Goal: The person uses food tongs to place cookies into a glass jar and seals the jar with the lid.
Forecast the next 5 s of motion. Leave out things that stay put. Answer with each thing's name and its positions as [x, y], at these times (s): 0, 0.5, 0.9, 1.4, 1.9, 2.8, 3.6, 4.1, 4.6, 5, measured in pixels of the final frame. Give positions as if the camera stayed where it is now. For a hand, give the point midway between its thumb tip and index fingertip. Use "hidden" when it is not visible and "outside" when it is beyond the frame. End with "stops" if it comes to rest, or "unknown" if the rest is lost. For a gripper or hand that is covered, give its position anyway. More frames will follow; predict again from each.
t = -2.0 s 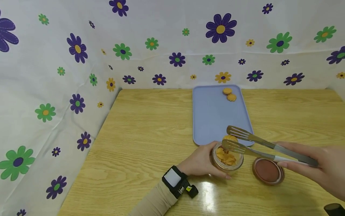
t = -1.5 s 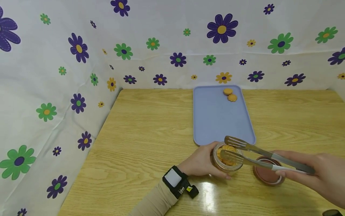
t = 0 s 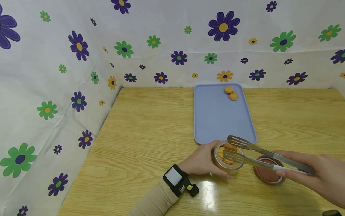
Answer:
metal tongs with grey handles: [268, 160] [272, 140] [269, 113] [257, 95] [249, 95] [246, 98] [250, 98] [273, 109] [277, 141] [276, 152]
round golden cookie: [229, 90] [229, 90] [229, 90] [229, 90] [229, 90] [228, 90] [230, 90] [248, 95] [236, 127] [234, 141]
right hand: [266, 156] [270, 139] [266, 116] [252, 99] [240, 98] [237, 100] [242, 102] [269, 113] [277, 137] [274, 149]

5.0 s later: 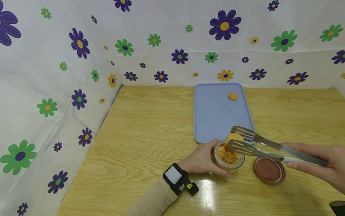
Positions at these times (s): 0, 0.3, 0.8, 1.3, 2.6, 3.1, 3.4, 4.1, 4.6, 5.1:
metal tongs with grey handles: [276, 151] [275, 156] [276, 156] [274, 123] [250, 104] [252, 99] [260, 93] [285, 123] [282, 153] [278, 158]
round golden cookie: [233, 97] [233, 97] [233, 97] [233, 97] [234, 96] [235, 91] [237, 81] [246, 103] [240, 139] [237, 146]
right hand: [274, 148] [273, 152] [274, 152] [271, 124] [241, 106] [245, 102] [254, 97] [281, 122] [279, 150] [274, 153]

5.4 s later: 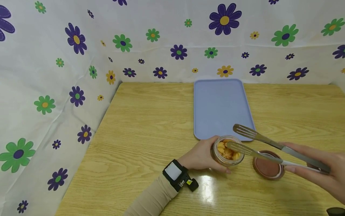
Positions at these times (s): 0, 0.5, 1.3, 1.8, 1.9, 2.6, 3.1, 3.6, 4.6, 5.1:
metal tongs with grey handles: [278, 154] [281, 138] [235, 82] [223, 103] [223, 103] [224, 105] [225, 109] stops
round reddish-brown jar lid: [268, 165] [268, 165] [268, 165] [268, 165] [268, 165] [268, 165] [268, 165] [268, 165] [267, 162] [276, 136]
right hand: [274, 148] [277, 132] [231, 92] [217, 106] [218, 107] [218, 109] [228, 103] [248, 128] [244, 161] [254, 139]

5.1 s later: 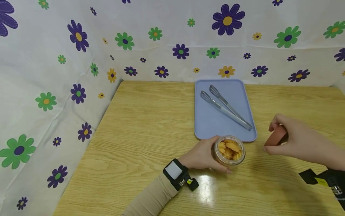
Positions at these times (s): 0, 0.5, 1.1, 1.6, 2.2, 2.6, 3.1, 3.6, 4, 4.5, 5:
round reddish-brown jar lid: [277, 137] [259, 129] [232, 147] [230, 149] [229, 149] [230, 149] [231, 149] [229, 148] [229, 149] [230, 149] hidden
right hand: [255, 140] [237, 128] [212, 142] [210, 145] [209, 144] [216, 146] [224, 149] [208, 143] [205, 147] [210, 146] unknown

